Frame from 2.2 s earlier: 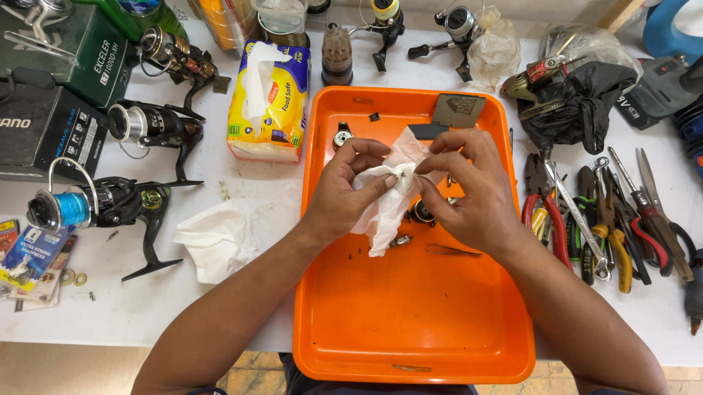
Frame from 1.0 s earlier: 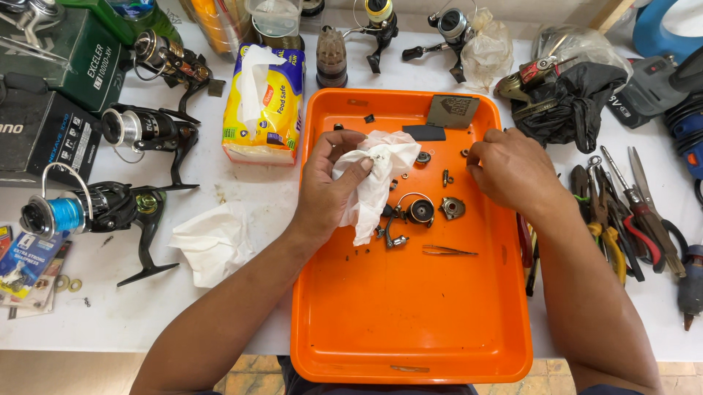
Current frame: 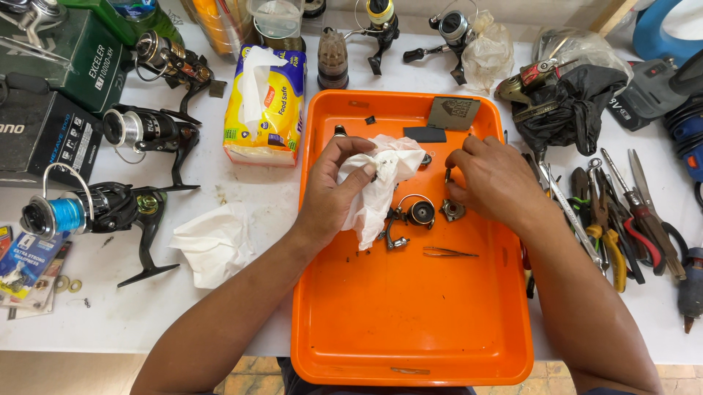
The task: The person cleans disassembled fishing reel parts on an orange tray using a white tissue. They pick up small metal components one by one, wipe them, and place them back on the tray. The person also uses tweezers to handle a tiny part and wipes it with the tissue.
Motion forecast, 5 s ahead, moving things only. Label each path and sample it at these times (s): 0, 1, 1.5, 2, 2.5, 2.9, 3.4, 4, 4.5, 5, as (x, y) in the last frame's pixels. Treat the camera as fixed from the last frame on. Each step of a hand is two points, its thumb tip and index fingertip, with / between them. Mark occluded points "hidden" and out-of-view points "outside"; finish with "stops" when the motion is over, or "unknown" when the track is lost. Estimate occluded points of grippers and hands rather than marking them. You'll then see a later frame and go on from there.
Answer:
white wiping tissue: (376, 187) (381, 190) (386, 191) (399, 196) (395, 183) (345, 200) (310, 215) (316, 214) (349, 206) (371, 199)
reel crank handle with black knob: (389, 234) (389, 234) (389, 234) (389, 234) (389, 234) (389, 234) (389, 234) (368, 232) (354, 226) (381, 205)
left hand: (372, 167)/(370, 146) (377, 175)/(382, 157) (371, 174)/(381, 143) (385, 183)/(389, 157) (355, 164)/(360, 165) (292, 138)/(315, 133) (289, 119)/(317, 129) (322, 133)/(332, 141) (333, 171)/(338, 135) (377, 175)/(362, 140)
right hand: (452, 187)/(454, 167) (442, 183)/(440, 162) (446, 194)/(444, 169) (434, 187)/(433, 177) (425, 193)/(416, 178) (441, 212)/(434, 184) (416, 219)/(415, 204) (390, 222)/(399, 210) (410, 214)/(412, 193) (398, 194)/(406, 183)

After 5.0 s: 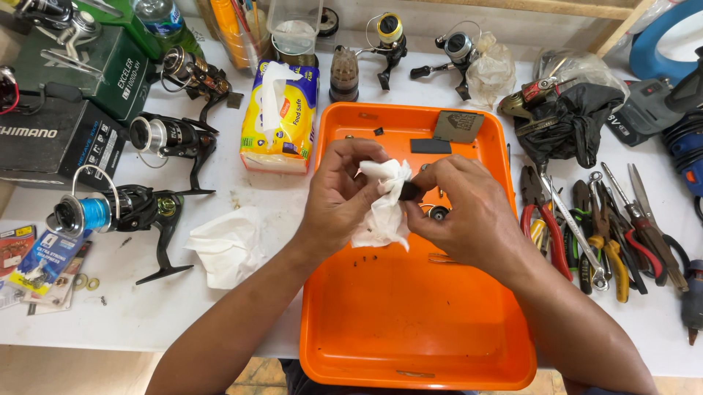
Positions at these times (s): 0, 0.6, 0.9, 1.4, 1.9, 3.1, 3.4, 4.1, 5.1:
white wiping tissue: (382, 204) (396, 209) (396, 206) (384, 194) (391, 177) (386, 191) (386, 200) (389, 205) (388, 193)
reel crank handle with black knob: (408, 191) (430, 195) (423, 183) (422, 187) (428, 183) (418, 206) (420, 212) (417, 183) (403, 173)
left hand: (388, 182)/(374, 149) (403, 199)/(398, 186) (407, 199)/(407, 175) (376, 168)/(382, 166) (384, 180)/(382, 162) (390, 198)/(388, 182) (396, 207)/(391, 196) (416, 210)/(412, 194) (378, 171)/(382, 165)
right hand: (407, 201)/(415, 190) (424, 199)/(423, 192) (424, 196)/(421, 188) (415, 193)/(423, 185) (415, 197)/(424, 183) (409, 213)/(411, 196) (411, 216)/(409, 199) (426, 178)/(413, 183) (431, 193)/(429, 188)

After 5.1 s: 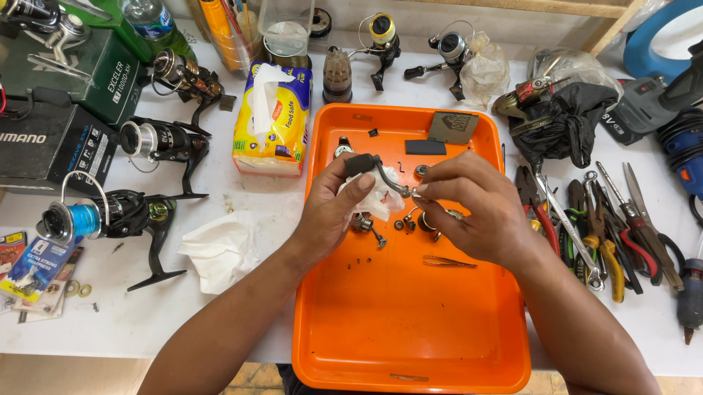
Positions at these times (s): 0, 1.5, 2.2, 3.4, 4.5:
white wiping tissue: (379, 195) (361, 165) (392, 206) (387, 205) (371, 224)
reel crank handle with black knob: (384, 179) (434, 179) (417, 183) (420, 184) (408, 196)
left hand: (369, 173)/(373, 166) (355, 163)/(357, 145) (403, 196)/(418, 173) (390, 198)/(395, 210) (375, 207)/(373, 224)
right hand: (422, 195)/(419, 191) (461, 177)/(473, 152) (432, 186)/(441, 163) (447, 178)/(456, 155) (423, 187)/(423, 172)

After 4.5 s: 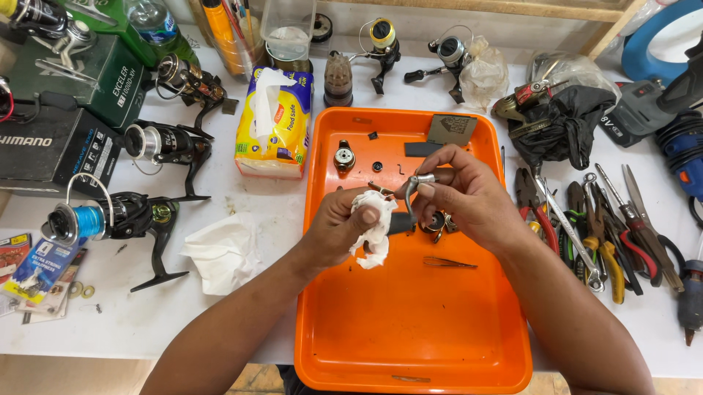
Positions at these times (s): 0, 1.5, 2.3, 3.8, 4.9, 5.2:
white wiping tissue: (372, 225) (366, 186) (370, 188) (401, 221) (396, 220) (394, 222)
reel crank handle with black knob: (409, 197) (396, 203) (414, 203) (424, 219) (427, 220) (428, 222)
left hand: (376, 209)/(375, 225) (395, 197)/(380, 191) (398, 200)/(382, 191) (404, 215)/(402, 203) (397, 215)/(393, 206) (397, 205)/(392, 211)
right hand: (424, 189)/(424, 174) (415, 194)/(412, 192) (409, 219)/(409, 192) (415, 209)/(422, 207) (410, 209)/(415, 209) (412, 215)/(414, 211)

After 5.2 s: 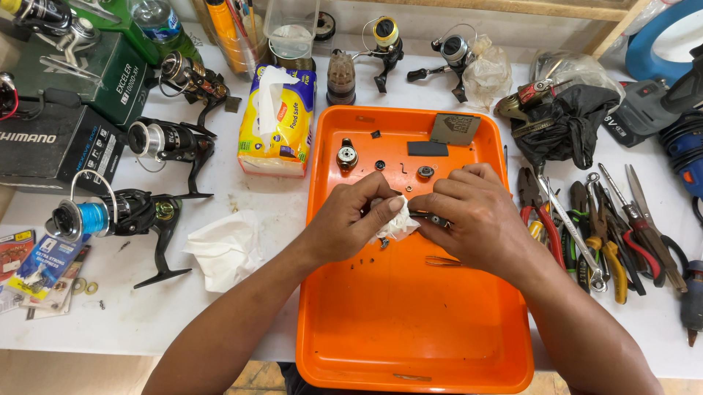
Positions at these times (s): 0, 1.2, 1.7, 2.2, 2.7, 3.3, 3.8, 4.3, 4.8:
white wiping tissue: (395, 219) (344, 211) (363, 224) (352, 204) (355, 211) hidden hidden hidden hidden
reel crank handle with black knob: (429, 219) (417, 253) (477, 161) (466, 178) (464, 181) (462, 175) stops
thin metal reel shaft: (383, 241) (383, 241) (383, 241) (383, 241) (383, 241) (383, 241) (383, 241) (407, 228) (435, 212)
left hand: (398, 203)/(393, 208) (361, 171)/(373, 155) (384, 187)/(382, 183) (361, 167)/(364, 170) (371, 172)/(372, 173) (366, 217)/(373, 197) (348, 211)/(355, 194) (346, 212)/(351, 194) (361, 204)/(359, 188)
right hand: (413, 213)/(415, 209) (435, 258)/(427, 246) (497, 172)/(496, 162) (475, 190)/(475, 175) (469, 183)/(470, 158) (447, 193)/(450, 167) (398, 233)/(398, 229) (365, 234)/(376, 229) (436, 197)/(435, 192)

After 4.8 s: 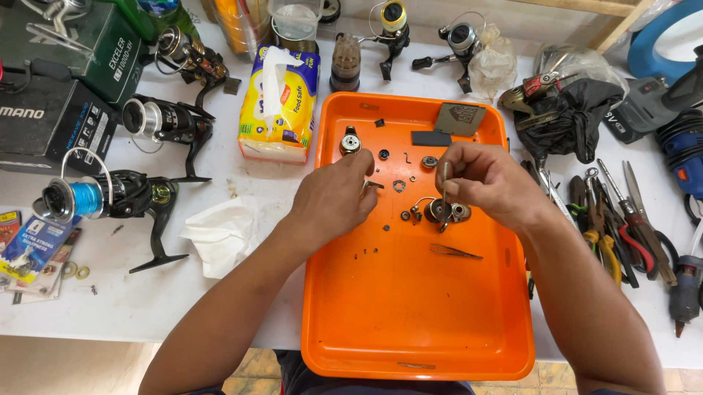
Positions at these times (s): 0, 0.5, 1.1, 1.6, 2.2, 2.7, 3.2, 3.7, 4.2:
white wiping tissue: hidden (402, 194) (408, 199) (415, 217) (424, 223) (410, 197) (415, 211) (428, 204) (421, 204)
thin metal reel shaft: (445, 200) (429, 198) (432, 189) (420, 193) (427, 198) (441, 199) (437, 217) (447, 196) (448, 189)
left hand: (367, 191)/(365, 174) (387, 202)/(401, 156) (401, 185)/(402, 160) (420, 208)/(421, 206) (425, 216)/(423, 215) (399, 182)/(410, 182) (408, 196)/(424, 189) (416, 200)/(425, 180) (429, 220)/(422, 223)
right hand: (445, 185)/(443, 181) (437, 197)/(432, 188) (429, 197)/(428, 191) (420, 201)/(419, 193) (430, 189)/(433, 189) (453, 174)/(454, 177) (443, 198)/(446, 199) (456, 176)/(458, 174) (467, 164)/(465, 165)

